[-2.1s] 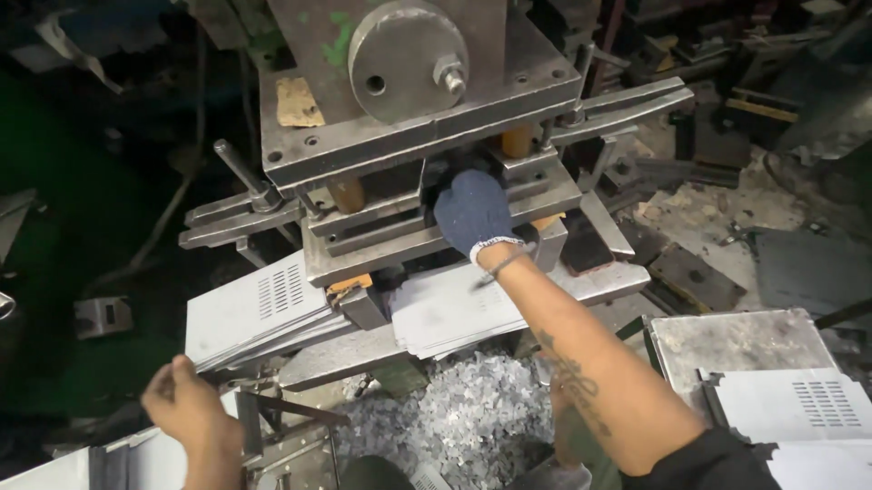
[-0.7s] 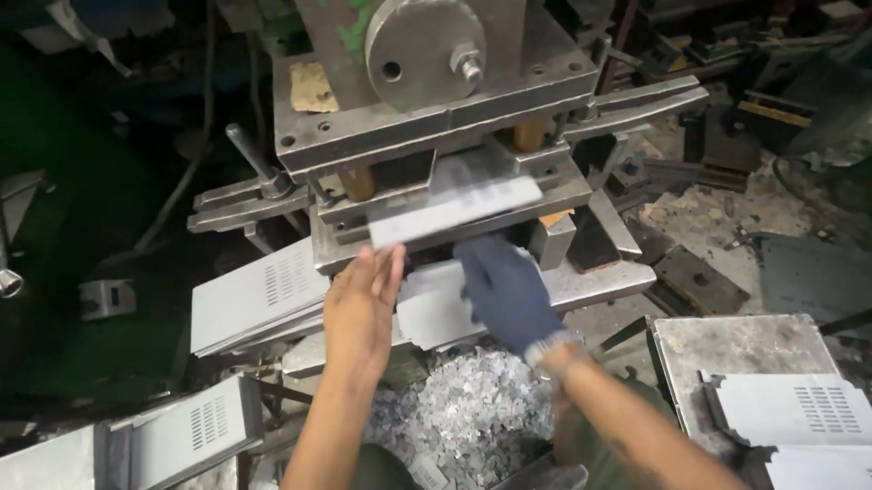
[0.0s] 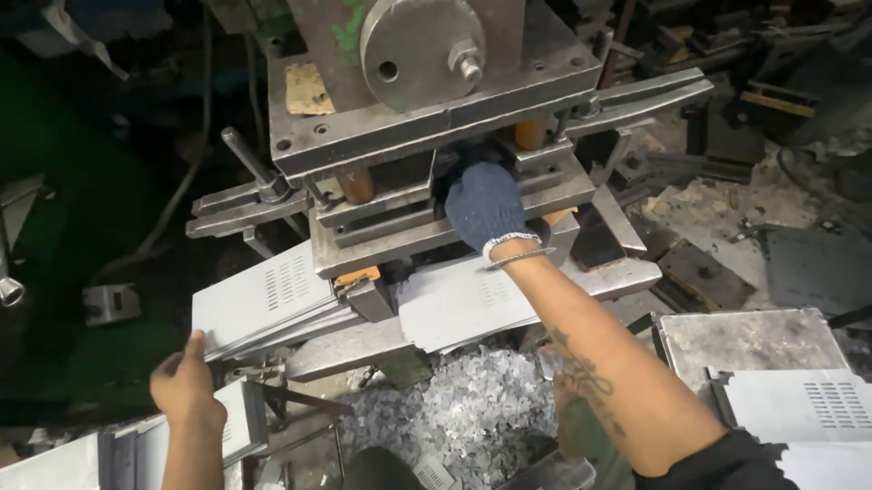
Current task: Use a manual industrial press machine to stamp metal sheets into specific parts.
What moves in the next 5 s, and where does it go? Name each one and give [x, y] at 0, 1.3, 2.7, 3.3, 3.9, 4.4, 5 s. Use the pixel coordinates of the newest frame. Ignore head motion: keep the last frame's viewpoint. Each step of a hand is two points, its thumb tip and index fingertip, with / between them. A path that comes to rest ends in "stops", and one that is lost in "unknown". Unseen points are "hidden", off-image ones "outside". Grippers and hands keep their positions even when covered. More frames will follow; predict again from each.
slotted grey metal sheet: [463, 174] [471, 292] [464, 292] hidden hidden hidden hidden
slotted grey metal sheet: [263, 299] [344, 298] [463, 174] [497, 295] [461, 298] [461, 298] hidden
slotted grey metal sheet: hidden [235, 306] [241, 314] [403, 273] [463, 170] [456, 180] [473, 295]
slotted grey metal sheet: hidden hidden hidden [256, 302] [256, 302] [246, 303] [233, 347]
left hand: [189, 339]/[177, 351] [252, 364]/[268, 358] [163, 391]/[168, 388] [307, 334]/[320, 322] [281, 317]/[289, 310] [181, 355]/[183, 358] [175, 427]/[185, 418]
right hand: [458, 187]/[466, 197] [492, 318]/[478, 327] [464, 190]/[462, 194] [495, 318]/[482, 324] [460, 181]/[470, 194] [457, 182]/[462, 191] [503, 328]/[487, 338]

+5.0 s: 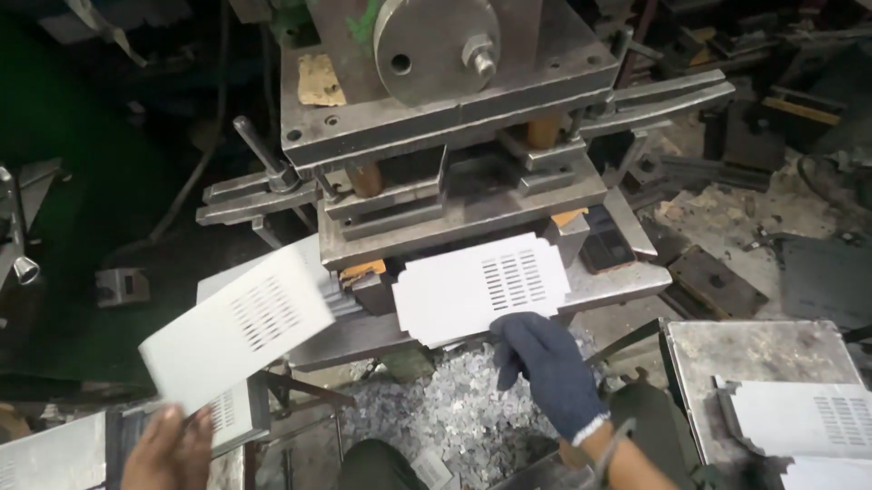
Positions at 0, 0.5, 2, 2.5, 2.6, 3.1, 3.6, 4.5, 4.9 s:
slotted grey metal sheet: [238, 331] [459, 188] [476, 157] [475, 157] [474, 156] [470, 162] [476, 158] [472, 154] [481, 282]
left hand: [180, 407]/[190, 399] [378, 249]/[396, 243] [399, 444]/[403, 429] [402, 440]/[404, 429] [403, 440]/[405, 428] [406, 431]/[407, 422] [406, 436]/[406, 427] [403, 435]/[404, 421] [401, 440]/[401, 428]
right hand: [509, 321]/[493, 331] [468, 203]/[467, 209] [473, 197]/[458, 187] [475, 171]/[482, 181] [468, 179]/[476, 186] [465, 178]/[471, 180] [488, 216]/[475, 208] [469, 188]/[478, 186] [509, 314]/[489, 313]

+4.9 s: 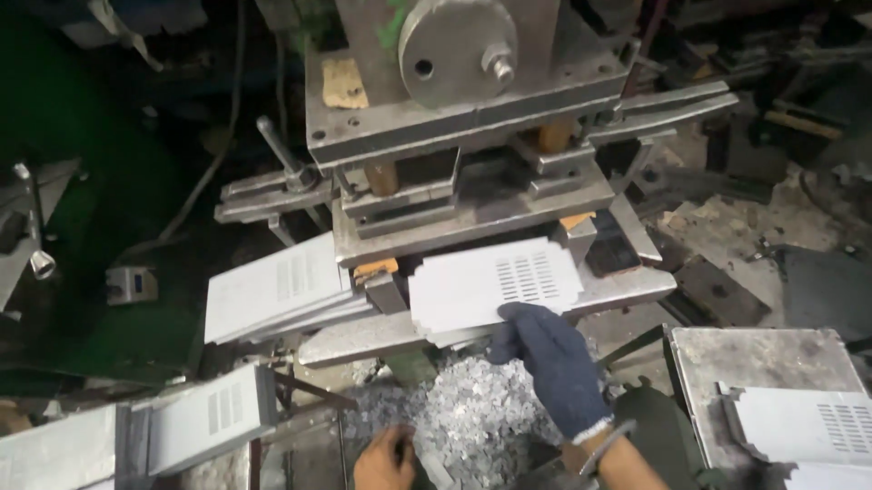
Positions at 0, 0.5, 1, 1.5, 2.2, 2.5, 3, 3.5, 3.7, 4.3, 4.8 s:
stack of corner-notched slotted metal sheets: [484, 302] [484, 302] [498, 294] [496, 295] [515, 327] [493, 269] [491, 272] [489, 249] [493, 251] [494, 255] [494, 276]
left hand: [408, 443]/[408, 431] [433, 416]/[435, 407] [501, 268]/[470, 260] [504, 285]/[464, 258] [501, 324]/[482, 296] [475, 303]/[452, 262] [470, 303]/[434, 258] [483, 269]/[469, 246] [476, 267]/[460, 248] [495, 306]/[447, 247] [489, 307]/[468, 271]
right hand: [522, 316]/[501, 315] [537, 381]/[532, 383] [524, 410]/[511, 410] [514, 315]/[491, 313] [518, 337]/[519, 315] [494, 309]/[499, 265] [504, 300]/[513, 247] [492, 271]/[498, 245] [489, 269]/[507, 243] [503, 298]/[514, 240] [496, 306]/[515, 256]

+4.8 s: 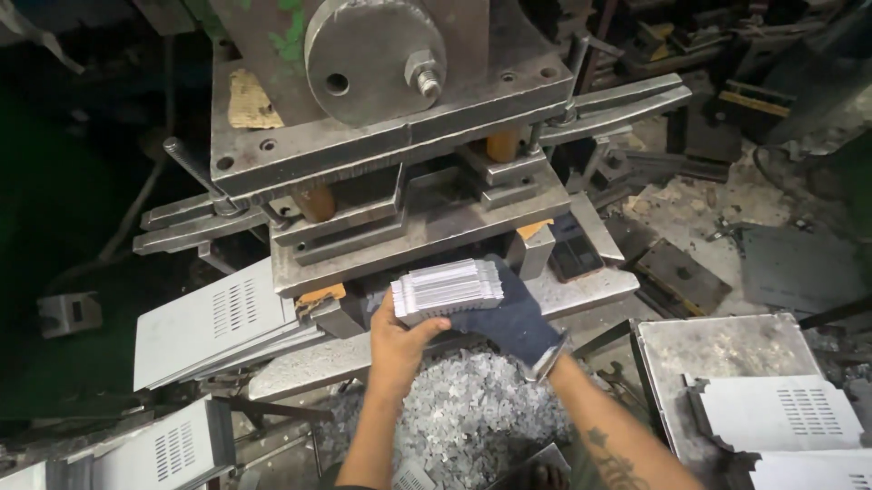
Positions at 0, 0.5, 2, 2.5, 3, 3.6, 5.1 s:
stack of corner-notched slotted metal sheets: [447, 293] [452, 294] [624, 350] [654, 367] [679, 378] [681, 382] [672, 395]
left hand: [449, 320]/[426, 282] [453, 327]/[408, 256] [627, 324]/[593, 325] [679, 355]/[626, 341] [704, 370]/[652, 353] [705, 391]/[669, 329] [642, 374]/[623, 386]
right hand: [456, 318]/[474, 262] [444, 319]/[486, 230] [643, 350]/[635, 347] [762, 436]/[794, 428] [769, 439]/[797, 425] [764, 439]/[795, 425] [730, 353]/[735, 376]

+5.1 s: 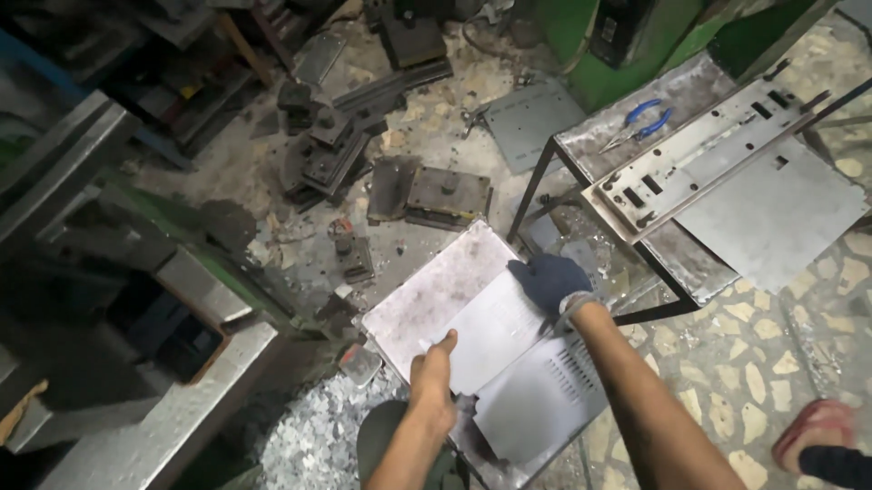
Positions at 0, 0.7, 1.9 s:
stack of corner-notched slotted metal sheets: [488, 331] [538, 354] [474, 334]
left hand: [451, 334]/[450, 347] outside outside
right hand: [513, 264]/[532, 275] [512, 309]/[523, 293] [513, 353]/[507, 334]

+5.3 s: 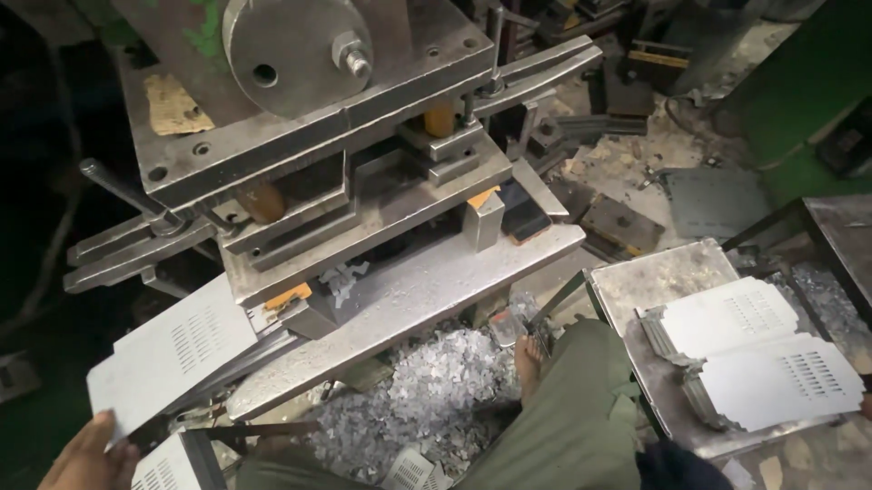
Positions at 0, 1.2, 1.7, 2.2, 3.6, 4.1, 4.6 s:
slotted grey metal sheet: [172, 357] [192, 385] [193, 369] [339, 310] [389, 191] [414, 274] [416, 306]
left hand: [103, 413]/[114, 416] [149, 486]/[163, 486] [157, 474]/[168, 466] [239, 415]/[259, 400] [263, 482]/[272, 476] [287, 489]/[299, 465] [401, 381]/[413, 372]
right hand: [661, 456]/[661, 448] [473, 393]/[470, 380] [473, 400]/[472, 389] [441, 394]/[432, 388] [391, 187]/[397, 195] [450, 319]/[443, 311] [436, 359]/[437, 348]

